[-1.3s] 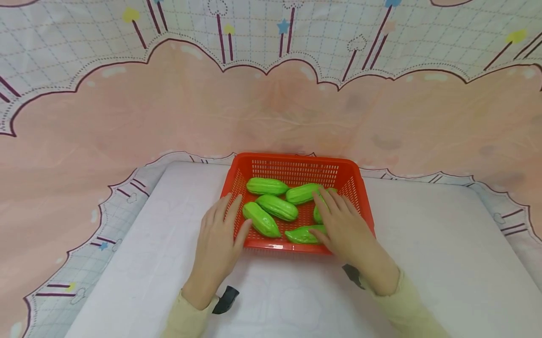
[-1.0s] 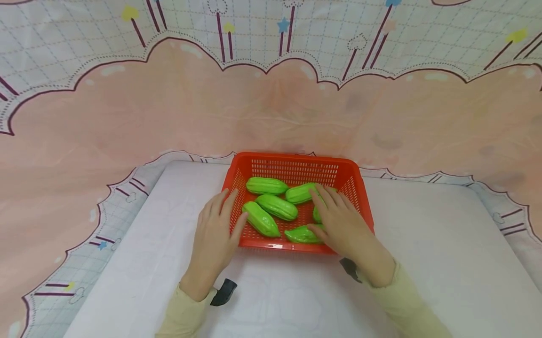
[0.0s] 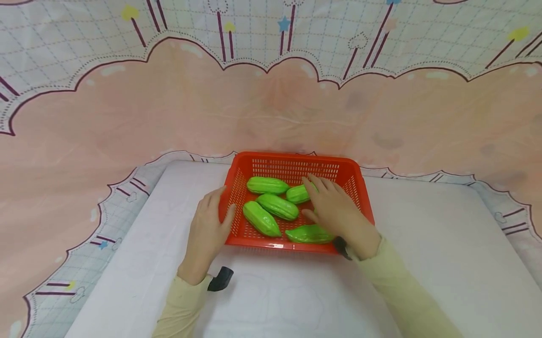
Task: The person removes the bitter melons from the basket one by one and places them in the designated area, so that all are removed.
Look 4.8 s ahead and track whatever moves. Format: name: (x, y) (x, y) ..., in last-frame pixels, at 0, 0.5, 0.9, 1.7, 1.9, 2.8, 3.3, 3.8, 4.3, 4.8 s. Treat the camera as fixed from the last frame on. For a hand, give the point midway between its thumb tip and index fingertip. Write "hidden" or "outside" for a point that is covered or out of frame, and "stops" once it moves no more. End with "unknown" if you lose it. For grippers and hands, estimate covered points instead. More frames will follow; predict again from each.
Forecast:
right hand: (296, 195) (293, 193) (290, 192) (292, 191) (293, 191) (292, 195) (290, 196) (291, 195) (287, 191) (287, 188)

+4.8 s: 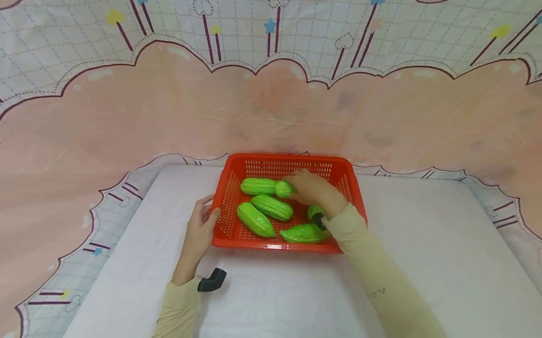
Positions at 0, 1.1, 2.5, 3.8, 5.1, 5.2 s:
green bitter melon: (289, 189) (301, 186) (326, 180) (350, 181) (371, 183) (373, 183)
right hand: (280, 189) (295, 185) (322, 180) (343, 182) (363, 183) (365, 183)

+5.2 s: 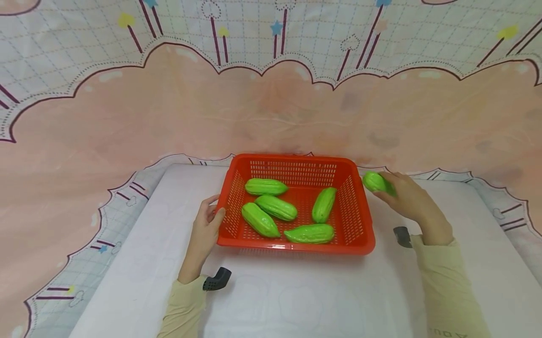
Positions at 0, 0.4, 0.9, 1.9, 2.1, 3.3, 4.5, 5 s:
green bitter melon: (378, 184) (383, 191) (384, 196) (385, 199) stops
right hand: (369, 184) (372, 187) (375, 188) (375, 192) (374, 192) (380, 185) (362, 167) (349, 168)

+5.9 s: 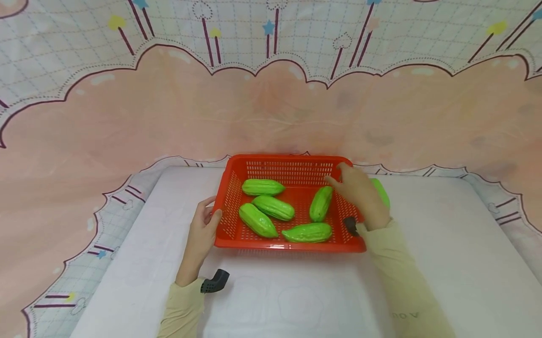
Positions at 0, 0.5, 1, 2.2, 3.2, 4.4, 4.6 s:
green bitter melon: (321, 204) (321, 204) (321, 204) (317, 201) (323, 200) (327, 193) (328, 192)
right hand: (326, 173) (318, 175) (318, 180) (309, 194) (312, 194) (314, 184) (316, 183)

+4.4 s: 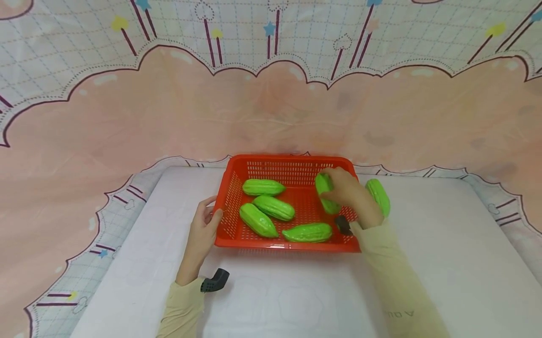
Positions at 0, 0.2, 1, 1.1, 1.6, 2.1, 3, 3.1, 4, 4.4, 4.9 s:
green bitter melon: (327, 193) (329, 192) (342, 184) (344, 183) (355, 183) (365, 186) (379, 190) (381, 190) (392, 194) (397, 193) (397, 193)
right hand: (315, 184) (317, 183) (330, 176) (332, 175) (343, 176) (353, 178) (369, 184) (371, 185) (383, 188) (387, 188) (389, 187)

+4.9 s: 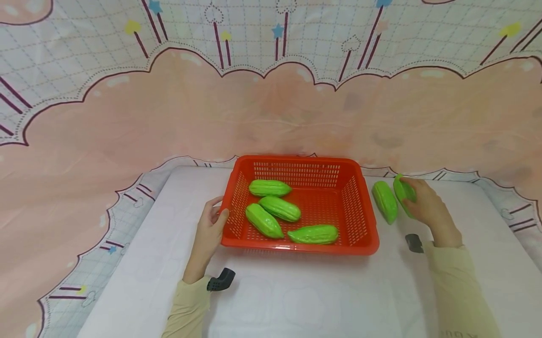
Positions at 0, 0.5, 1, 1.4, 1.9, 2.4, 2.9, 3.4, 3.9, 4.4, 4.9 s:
right hand: (397, 190) (396, 193) (395, 192) (397, 193) (395, 192) (387, 192) (373, 187) (360, 185) (350, 184) (338, 183) (324, 183)

